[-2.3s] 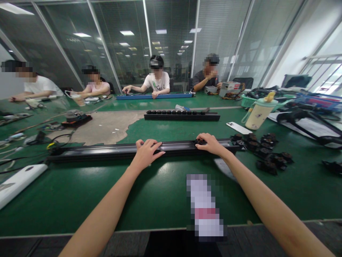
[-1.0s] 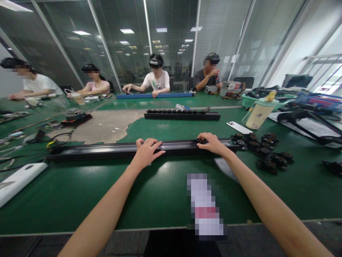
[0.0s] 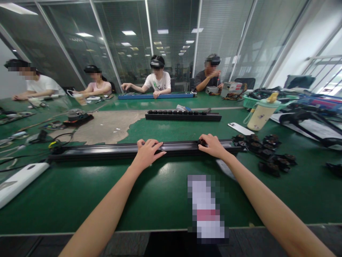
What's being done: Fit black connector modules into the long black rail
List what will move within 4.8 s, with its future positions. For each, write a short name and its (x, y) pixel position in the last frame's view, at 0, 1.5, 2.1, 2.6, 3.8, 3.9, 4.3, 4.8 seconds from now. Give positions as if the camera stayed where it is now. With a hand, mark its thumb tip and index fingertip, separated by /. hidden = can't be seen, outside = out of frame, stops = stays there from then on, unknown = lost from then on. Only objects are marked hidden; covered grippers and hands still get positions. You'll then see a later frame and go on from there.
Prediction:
black connector module: (203, 143) (203, 141) (204, 141) (205, 141) (209, 140) stops
right hand: (199, 145)/(200, 143) (200, 144)/(201, 142) (201, 144)/(201, 142) (201, 143)/(203, 142) (203, 143)/(205, 141) (203, 143)/(205, 141) (205, 143)/(206, 142) (206, 143)/(207, 142)

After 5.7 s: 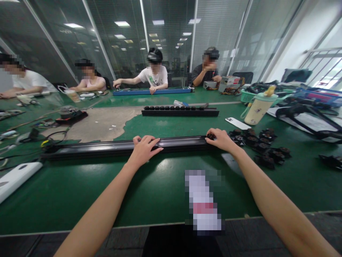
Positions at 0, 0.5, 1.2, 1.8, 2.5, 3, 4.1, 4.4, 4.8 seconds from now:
black connector module: (211, 136) (212, 136) (215, 136) (217, 135) (221, 135) (222, 135) (226, 135) (230, 134) (233, 134)
right hand: (206, 139)/(208, 137) (207, 138)/(209, 137) (209, 138)/(211, 137) (212, 138)/(214, 137) (216, 138)/(217, 137) (217, 138)/(219, 137) (220, 138)/(225, 137) (224, 138)/(229, 137) (228, 137)/(231, 137)

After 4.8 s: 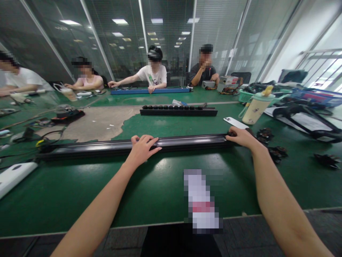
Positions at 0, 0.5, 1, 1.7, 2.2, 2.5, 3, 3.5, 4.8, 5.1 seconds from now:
long black rail: (140, 146) (140, 146) (140, 146) (140, 146) (140, 146) (140, 146) (131, 149) (144, 139) (153, 119) (154, 118)
black connector module: (231, 133) (236, 133) (247, 132) (242, 134) hidden hidden hidden hidden hidden hidden
left hand: (160, 148)/(159, 140) (159, 148)/(159, 140) (160, 148)/(159, 140) (158, 148)/(158, 141) (157, 149)/(156, 141) (157, 149)/(156, 141) (134, 157)/(132, 139) (135, 145)/(132, 133) (140, 142)/(138, 137) (141, 141)/(138, 137)
right hand: (226, 137)/(230, 136) (230, 137)/(233, 136) (241, 134)/(245, 133) (235, 138)/(241, 137) unknown

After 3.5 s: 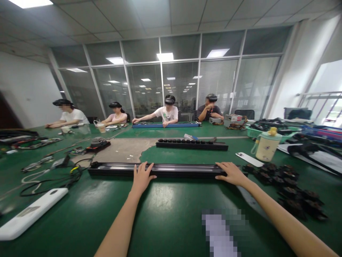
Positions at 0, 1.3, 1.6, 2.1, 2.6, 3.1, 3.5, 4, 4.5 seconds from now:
long black rail: (165, 171) (172, 152) stops
shorter black rail with modules: (191, 145) (191, 145) (191, 145) (191, 145) (193, 146) (194, 147) (198, 144) (198, 142) (198, 146)
black connector module: hidden hidden hidden hidden (212, 145) (212, 145) (213, 139) (212, 137) (213, 142)
left hand: (154, 176)/(153, 164) (159, 173)/(157, 167) (160, 172)/(157, 167) (160, 172)/(157, 168) (160, 173)/(157, 168) (160, 173)/(157, 168) (160, 173)/(157, 168) (175, 153)/(178, 156) unknown
right hand: (216, 176)/(215, 164) (209, 158)/(209, 150) (206, 157)/(207, 149) unknown

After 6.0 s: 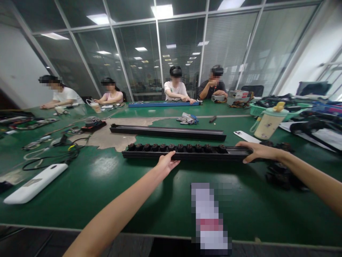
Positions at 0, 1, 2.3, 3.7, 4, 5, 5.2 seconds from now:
shorter black rail with modules: (186, 153) (150, 159) (141, 161) stops
black connector module: (222, 148) (186, 153) (180, 155) stops
left hand: (176, 151)/(173, 153) (139, 161)/(138, 162) (159, 152)/(159, 150) (161, 152)/(159, 154) stops
right hand: (245, 160)/(235, 150) (204, 165)/(199, 152) (183, 159)/(179, 151) stops

